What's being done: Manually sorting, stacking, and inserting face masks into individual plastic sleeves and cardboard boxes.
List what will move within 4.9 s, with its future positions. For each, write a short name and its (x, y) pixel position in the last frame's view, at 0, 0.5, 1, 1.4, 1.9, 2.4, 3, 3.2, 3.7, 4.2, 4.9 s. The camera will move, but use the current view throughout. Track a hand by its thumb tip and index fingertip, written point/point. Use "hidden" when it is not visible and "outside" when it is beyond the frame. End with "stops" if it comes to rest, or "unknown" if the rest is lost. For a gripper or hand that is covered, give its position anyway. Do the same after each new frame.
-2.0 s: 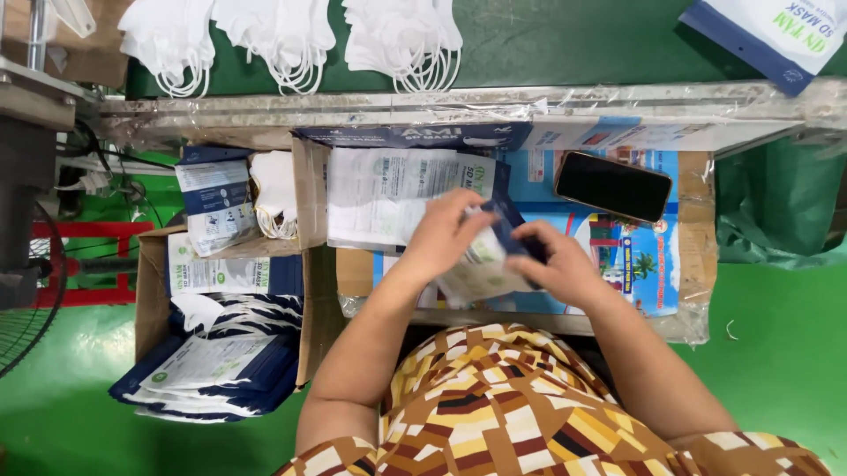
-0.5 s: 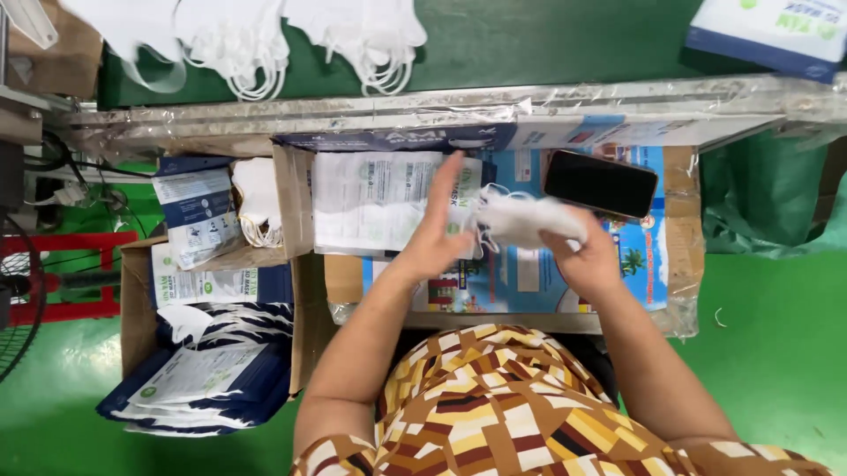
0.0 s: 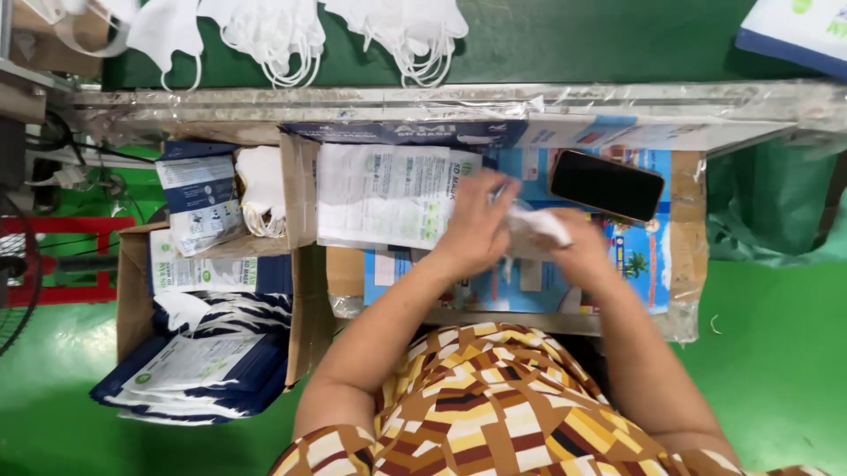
stack of white masks: (536, 230) (557, 217) (539, 236) (544, 230) hidden hidden hidden hidden hidden hidden hidden
white and navy mask pouch: (430, 198) (451, 195) (479, 196) (501, 255) (500, 265) (487, 255) (565, 98) outside outside hidden hidden
stack of white masks: (404, 26) (404, 26) (404, 26) (404, 26) (404, 26) (404, 26) (404, 26) outside (530, 197) (521, 228) (529, 222)
left hand: (513, 237)/(525, 187) (499, 222)/(499, 205) (515, 232)/(505, 225) (514, 217)/(511, 200) (516, 238)/(512, 228) (497, 231)/(499, 225) (444, 93)/(419, 56) (438, 26)/outside (498, 217)/(494, 166) (511, 251)/(532, 196) (457, 184)/(446, 177)
right hand: (541, 239)/(539, 223) (574, 227)/(574, 207) (530, 237)/(533, 222) (524, 256)/(518, 244) (523, 249)/(528, 227) (532, 251)/(527, 240) (592, 196)/(584, 190) (596, 205)/(595, 173) (547, 212)/(555, 172) (510, 247)/(517, 200) (541, 235)/(538, 216)

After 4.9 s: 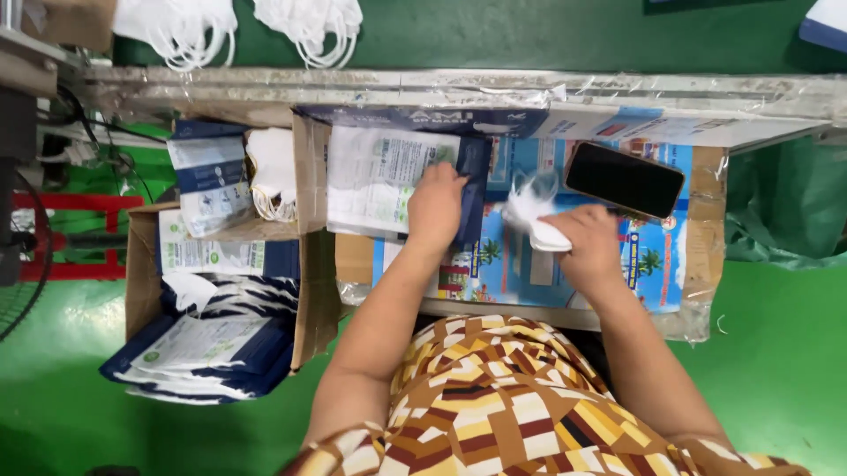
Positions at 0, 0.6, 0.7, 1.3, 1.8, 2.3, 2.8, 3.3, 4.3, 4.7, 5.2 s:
white and navy mask pouch: (408, 182) (483, 217) (487, 253) (498, 250) (641, 59) (678, 31) stops
stack of white masks: (311, 21) (311, 21) (311, 21) (311, 21) outside (546, 135) (522, 226) (522, 213) (521, 246) (533, 217) hidden
white and navy mask pouch: hidden (410, 176) (410, 176) (410, 176) (410, 176) (410, 176) (410, 176) (410, 176) (407, 176) (461, 213) (480, 240)
left hand: (465, 182)/(454, 175) (503, 201)/(497, 187) (497, 205)/(495, 188) (508, 219)/(503, 213) (465, 56)/outside (489, 170)/(498, 150) (508, 246)/(510, 173) (507, 226)/(529, 178) (463, 182)/(457, 178) (504, 228)/(494, 225) (497, 210)/(490, 207)
right hand: (547, 238)/(545, 219) (519, 244)/(511, 235) (514, 262)/(504, 247) (521, 238)/(520, 235) (621, 178)/(612, 159) (599, 200)/(589, 154) (516, 258)/(536, 203) (507, 252)/(538, 196) (529, 245)/(526, 223) (519, 222)/(523, 212) (512, 260)/(505, 237)

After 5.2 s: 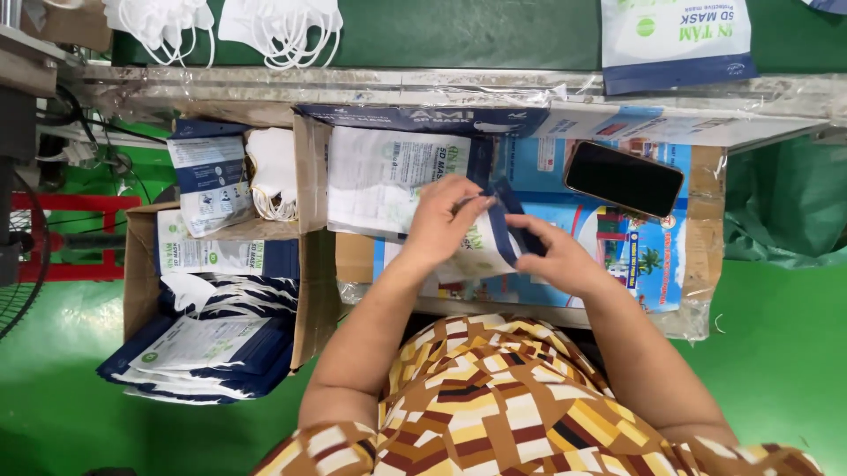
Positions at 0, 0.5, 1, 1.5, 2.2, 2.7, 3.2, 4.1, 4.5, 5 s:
white and navy mask pouch: (479, 241) (477, 245) outside hidden hidden hidden hidden hidden hidden hidden
stack of white masks: (281, 22) (281, 22) outside (526, 179) (529, 227) (531, 227) (594, 192) (537, 218) hidden hidden
white and navy mask pouch: (401, 176) (401, 176) (401, 176) (401, 176) (401, 176) (401, 176) (435, 172) (478, 215) (489, 252) (495, 249)
left hand: (497, 210)/(489, 207) (485, 212)/(481, 210) (394, 16)/outside (496, 207)/(509, 182) (494, 233)/(523, 193) (516, 236)/(534, 187) (483, 201)/(483, 181) (507, 204)/(502, 197) (500, 212)/(495, 207) (513, 221)/(511, 217)
right hand: (511, 261)/(504, 238) (526, 240)/(523, 229) (599, 199)/(595, 171) (572, 213)/(594, 142) (522, 241)/(543, 202) (520, 244)/(522, 212) (592, 198)/(591, 193) (517, 240)/(509, 231) (519, 258)/(516, 231) (518, 228)/(511, 217)

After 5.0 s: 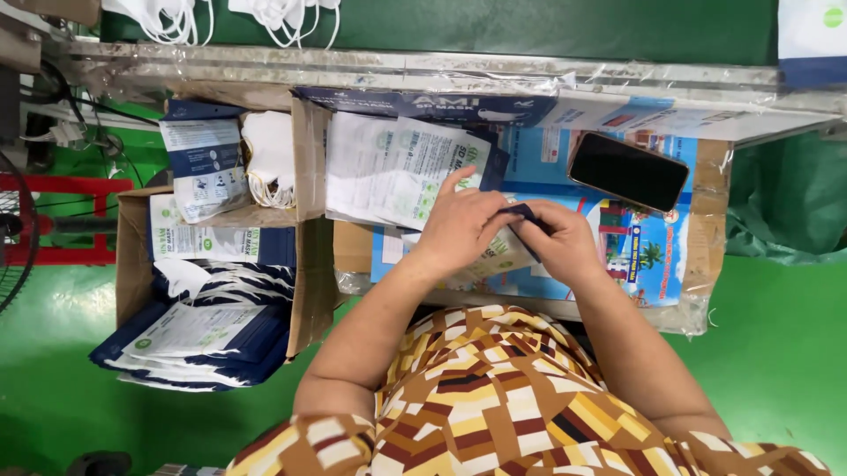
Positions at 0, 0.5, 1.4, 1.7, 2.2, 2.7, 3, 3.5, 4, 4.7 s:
white and navy mask pouch: (492, 249) (473, 240) outside hidden hidden hidden hidden hidden hidden hidden
stack of white masks: (282, 13) (282, 13) (456, 44) (527, 173) (528, 214) (617, 204) (555, 194) (546, 196) (554, 198) hidden
white and navy mask pouch: (443, 169) (443, 169) (443, 169) (443, 169) (443, 169) (452, 188) (451, 189) (447, 165) (484, 170) (491, 240)
left hand: (511, 219)/(509, 214) (479, 212)/(476, 211) (432, 106)/(435, 86) (487, 203)/(477, 138) (507, 214)/(531, 166) (489, 235)/(488, 209) (496, 230)/(495, 210) (486, 190)/(473, 188) (507, 218)/(499, 213) (502, 205)/(495, 197)
right hand: (516, 226)/(509, 214) (526, 236)/(525, 228) (569, 184)/(581, 140) (537, 209)/(551, 179) (501, 229)/(524, 176) (588, 205)/(584, 197) (572, 211)/(566, 189) (531, 218)/(538, 201) (528, 203)/(539, 195) (514, 238)/(515, 212)

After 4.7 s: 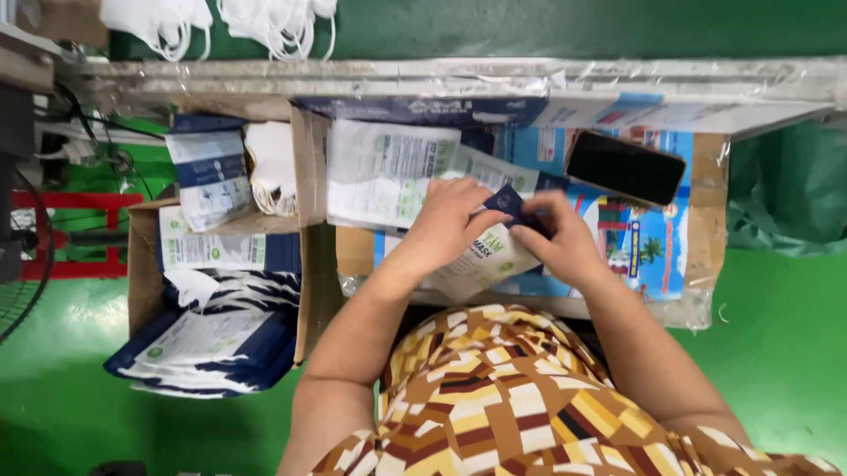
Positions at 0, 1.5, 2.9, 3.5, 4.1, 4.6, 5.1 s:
white and navy mask pouch: (487, 249) outside hidden hidden hidden hidden hidden
stack of white masks: (275, 20) outside (555, 231) (527, 242) (533, 201) hidden hidden
white and navy mask pouch: (394, 169) (394, 169) (404, 181) (403, 176) (464, 203) (475, 240) (486, 249)
left hand: (498, 214)/(492, 205) (358, 19)/outside (461, 204)/(464, 167) (454, 189)/(443, 192) (498, 203)/(488, 187) (500, 205)/(493, 203) (503, 220)/(493, 213)
right hand: (513, 245)/(513, 220) (563, 204)/(561, 196) (566, 225)/(558, 217) (528, 238)/(521, 223) (511, 226)/(503, 218) (507, 250)/(502, 247) (516, 224)/(509, 209)

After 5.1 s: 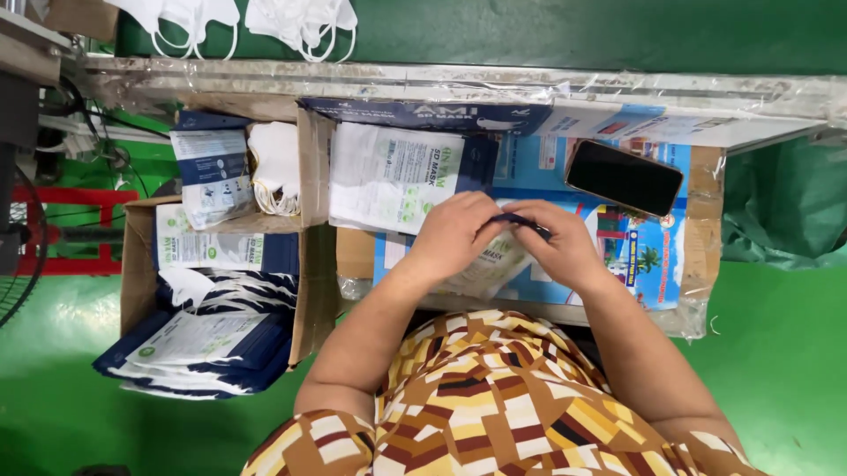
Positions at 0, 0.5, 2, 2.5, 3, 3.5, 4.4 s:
white and navy mask pouch: (487, 258) (551, 128) (731, 5) (731, 5) (731, 5) (731, 5) hidden
stack of white masks: (300, 20) (300, 20) (543, 241) (544, 209) (545, 210) hidden hidden
white and navy mask pouch: (408, 176) (408, 176) (407, 183) (410, 183) (474, 194) (481, 247) (678, 62)
left hand: (504, 229)/(494, 221) (402, 93)/(381, 63) (484, 220)/(491, 175) (456, 188)/(443, 177) (500, 228)/(491, 226) (493, 214)/(490, 214) (395, 80)/(358, 39)
right hand: (516, 232)/(509, 217) (574, 196)/(572, 197) (561, 247)/(553, 234) (551, 233)/(544, 210) (524, 212)/(532, 199) (508, 275)/(500, 251) (604, 185)/(601, 183)

